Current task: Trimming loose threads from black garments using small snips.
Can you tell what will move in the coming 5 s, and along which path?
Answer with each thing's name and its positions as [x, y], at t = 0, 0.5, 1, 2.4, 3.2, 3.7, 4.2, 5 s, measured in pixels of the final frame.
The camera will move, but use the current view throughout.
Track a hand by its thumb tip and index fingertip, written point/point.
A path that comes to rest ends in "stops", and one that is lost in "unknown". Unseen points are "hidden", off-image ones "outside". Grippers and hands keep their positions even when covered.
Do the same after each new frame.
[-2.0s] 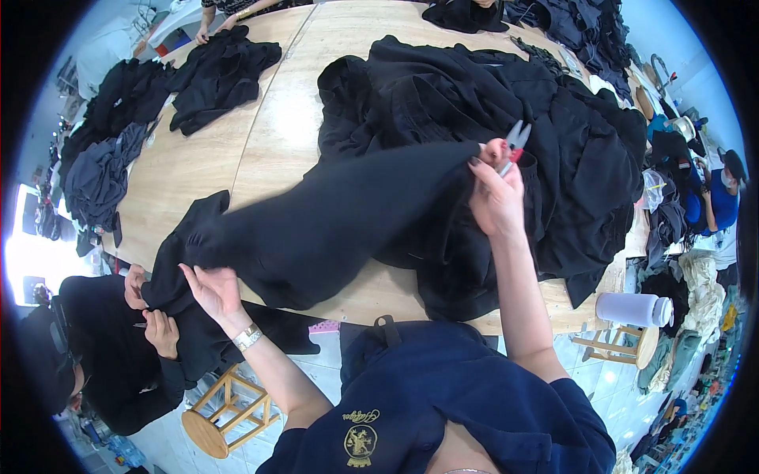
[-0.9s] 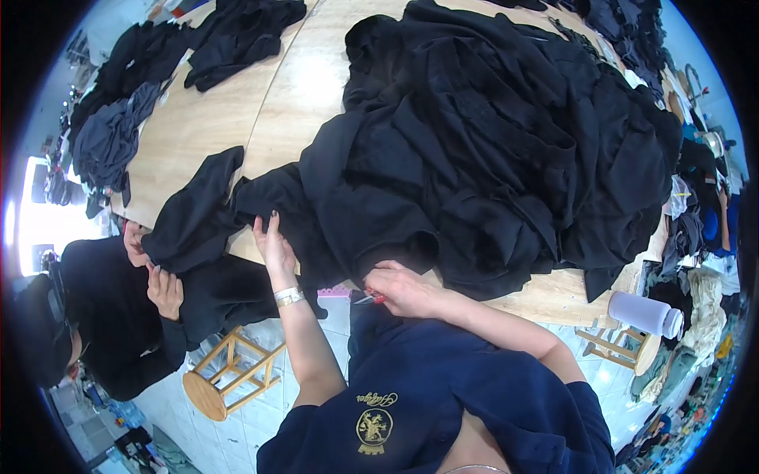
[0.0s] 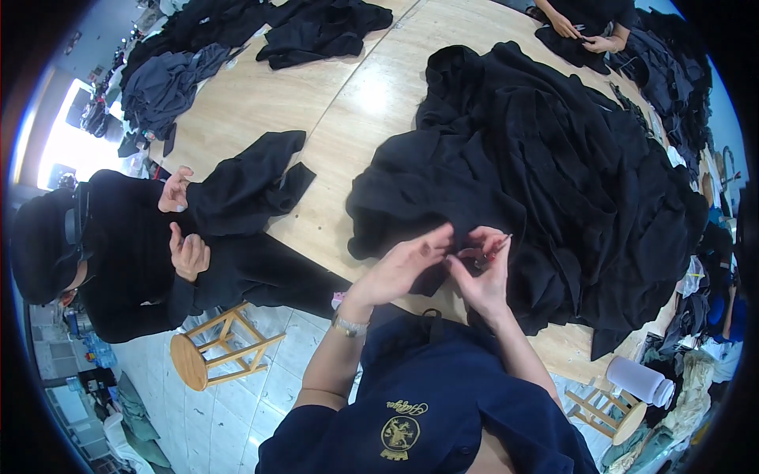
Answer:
red-handled thread snips: [477, 252] [501, 230] [515, 214] [546, 225] [538, 212] [502, 251] [495, 247] [498, 246]
black garment: [415, 207] [423, 210] [431, 222] [444, 220] [469, 230] [470, 226] stops
left hand: [427, 245]/[450, 229] [372, 246]/[356, 222] [397, 219]/[403, 240] [359, 216]/[379, 204] [474, 244]/[472, 218] [469, 238]/[469, 217] stops
right hand: [451, 257]/[482, 250] [465, 235]/[491, 230] [492, 234]/[502, 225] [518, 221]/[532, 229] [514, 212]/[519, 218] [491, 253]/[502, 262] stops

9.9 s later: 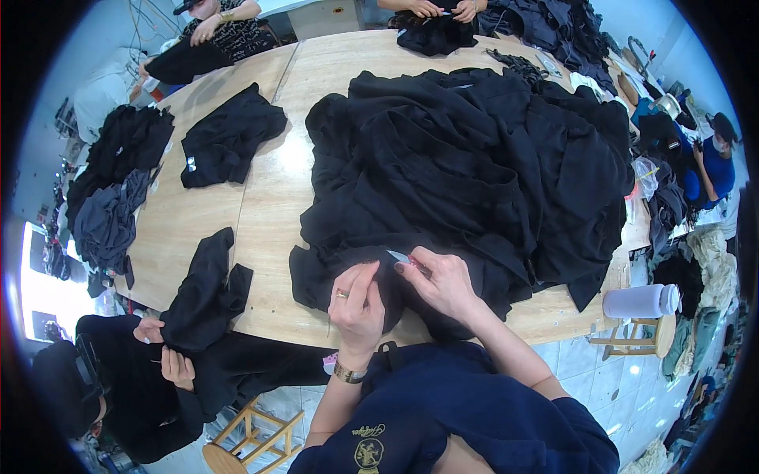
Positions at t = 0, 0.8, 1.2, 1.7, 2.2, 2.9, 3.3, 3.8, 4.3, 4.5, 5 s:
red-handled thread snips: [417, 258] [434, 250] [502, 231] [490, 249] [551, 257] [519, 259] [528, 258] [545, 239] [436, 282] [430, 287] [503, 256]
black garment: [377, 256] [380, 274] [408, 270] [402, 293] [351, 242] [420, 244] [423, 248] [395, 268] [391, 275] [389, 276] [366, 275]
left hand: [368, 281]/[373, 266] [396, 293]/[375, 269] [343, 291]/[331, 277] [449, 352]/[440, 324] [141, 110]/[115, 111] [444, 179]/[452, 158] [437, 199]/[430, 194] [344, 182]/[350, 180] [414, 299]/[418, 276] [397, 278]/[408, 273] [313, 264]/[344, 234]

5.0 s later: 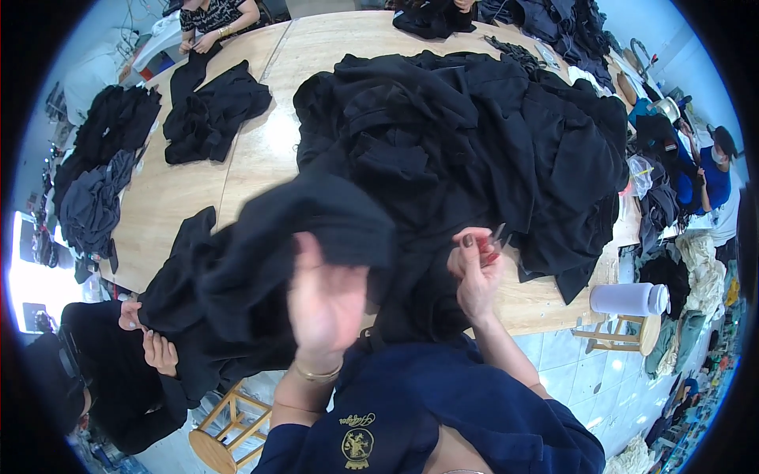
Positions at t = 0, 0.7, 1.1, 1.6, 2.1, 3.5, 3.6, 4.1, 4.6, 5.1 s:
red-handled thread snips: [492, 242] [419, 273] [410, 243] [425, 241] [427, 241] [436, 250] [422, 244] [412, 248] [409, 254] [407, 254]
black garment: [350, 255] [378, 250] [379, 246] [381, 243] [384, 243] stops
left hand: [295, 242]/[328, 212] [365, 247]/[386, 259] [370, 252]/[389, 249] [377, 244]/[384, 239] [372, 247]/[385, 241] [363, 243]/[383, 236] [364, 242]/[383, 233] [366, 246]/[384, 240] stops
right hand: [467, 239]/[459, 240] [398, 274]/[410, 282] [389, 249]/[396, 259] [404, 243]/[408, 257] [403, 245]/[403, 258] [429, 244]/[430, 252] [416, 252]/[426, 248] [404, 258]/[424, 254] [402, 266]/[422, 256] [401, 265]/[420, 255]

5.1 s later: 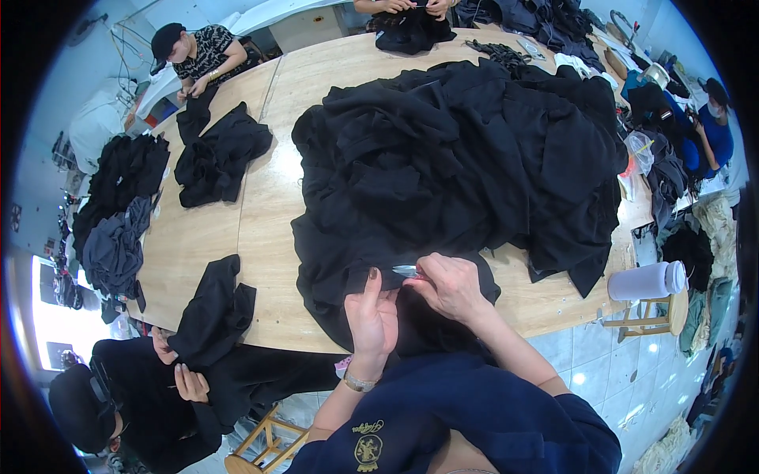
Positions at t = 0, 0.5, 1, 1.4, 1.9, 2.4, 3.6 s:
red-handled thread snips: [410, 271] [410, 273] [412, 279] [404, 276] [415, 266] [433, 265] [397, 304]
left hand: [371, 272]/[387, 263] [372, 274]/[388, 274] [365, 267]/[382, 278] [366, 275]/[383, 274] [373, 273]/[385, 264] [375, 274]/[385, 264] [363, 277]/[381, 290]
right hand: [405, 283]/[423, 271] [404, 285]/[423, 273] [407, 293]/[426, 280] [401, 289]/[421, 278] [407, 279]/[427, 270] [415, 279]/[428, 271] [406, 289]/[395, 271]

